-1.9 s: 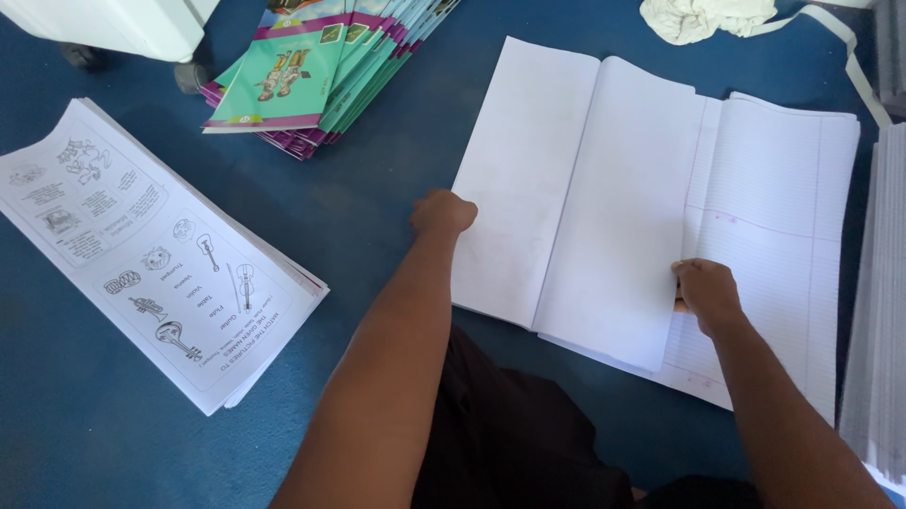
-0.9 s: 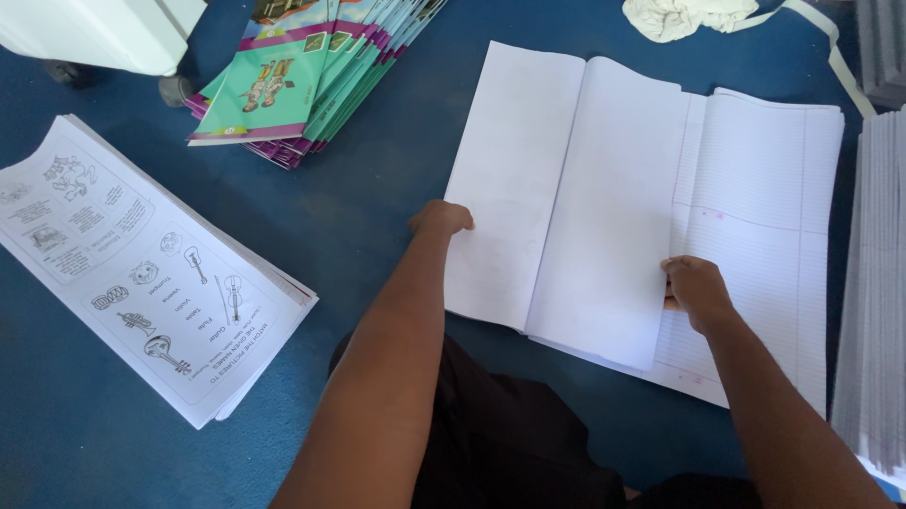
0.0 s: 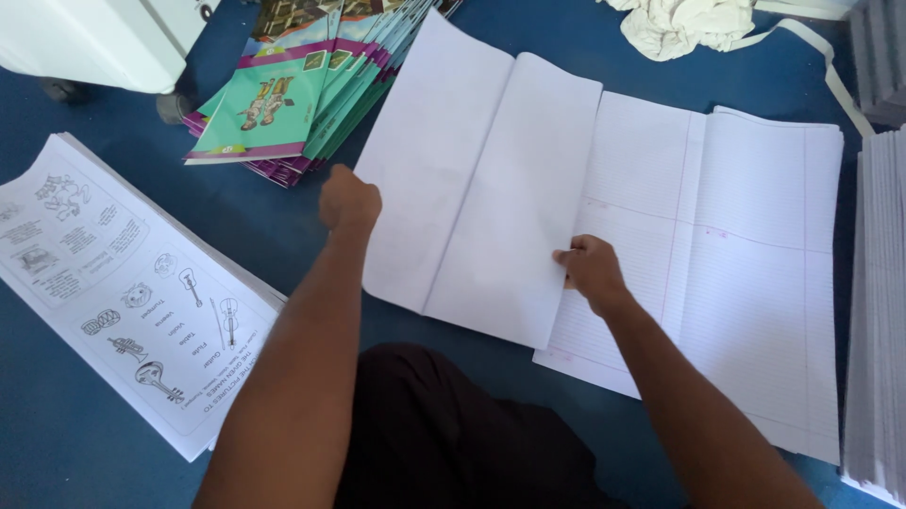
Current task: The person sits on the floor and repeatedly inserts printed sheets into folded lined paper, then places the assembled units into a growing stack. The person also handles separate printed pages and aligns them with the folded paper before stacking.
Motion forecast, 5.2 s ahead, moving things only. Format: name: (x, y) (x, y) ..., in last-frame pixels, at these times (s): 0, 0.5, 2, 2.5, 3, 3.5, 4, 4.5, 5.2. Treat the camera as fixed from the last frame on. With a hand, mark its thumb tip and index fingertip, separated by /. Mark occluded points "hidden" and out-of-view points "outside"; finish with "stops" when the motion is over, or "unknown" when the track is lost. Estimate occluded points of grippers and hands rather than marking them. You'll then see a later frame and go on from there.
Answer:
blank white creased sheets: (476, 184) (455, 190) (462, 185) stops
left hand: (364, 190)/(348, 181) (351, 195)/(336, 183) (572, 306)/(550, 282) (576, 321)/(546, 288) (555, 309)/(542, 288) (552, 310)/(540, 286) (547, 302)/(536, 285) (552, 306)/(545, 300) (554, 306)/(547, 297)
right hand: (556, 250)/(562, 251) (532, 257)/(551, 244) (685, 319)/(706, 299) outside outside outside outside outside outside

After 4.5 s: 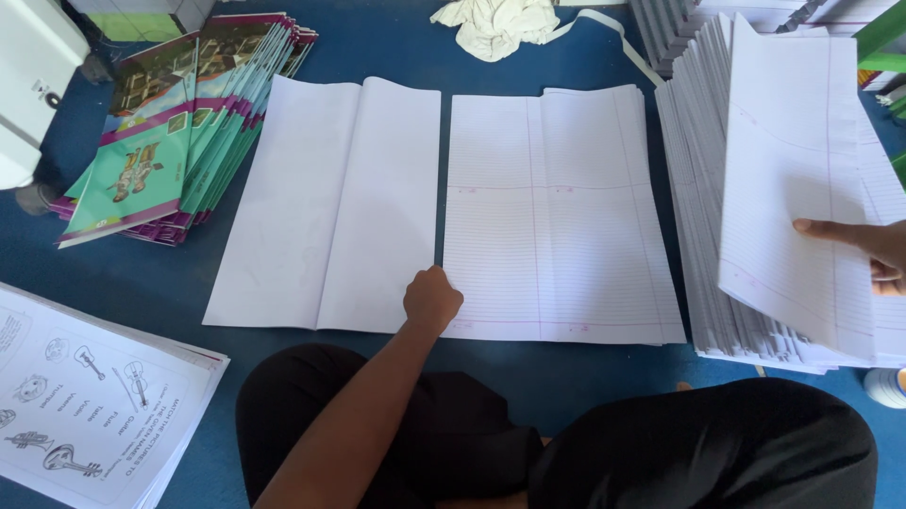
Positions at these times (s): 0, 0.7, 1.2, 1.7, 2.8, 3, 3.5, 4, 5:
folded lined paper bundle: (796, 191) (778, 162) (628, 197) (604, 208) (599, 209) (600, 210) (605, 204) (610, 199) (641, 212)
large lined sheet: (549, 212) (549, 212) (549, 212) (549, 212) (524, 216) (525, 216) (527, 214) (532, 206) (579, 195)
left hand: (448, 293)/(442, 290) (449, 292)/(442, 286) (445, 293)/(440, 290) (450, 293)/(439, 282) (474, 283)/(456, 264) (477, 281)/(460, 279) (463, 267)/(446, 280) (471, 262)/(455, 275) (605, 242)/(601, 252)
right hand: (796, 239)/(838, 265) (818, 187)/(825, 172) (670, 211)/(671, 194) (637, 226)/(647, 206) (635, 233)/(646, 215) (635, 231)/(646, 214) (639, 226)/(649, 209) (642, 220)/(653, 199) (639, 224)/(646, 209)

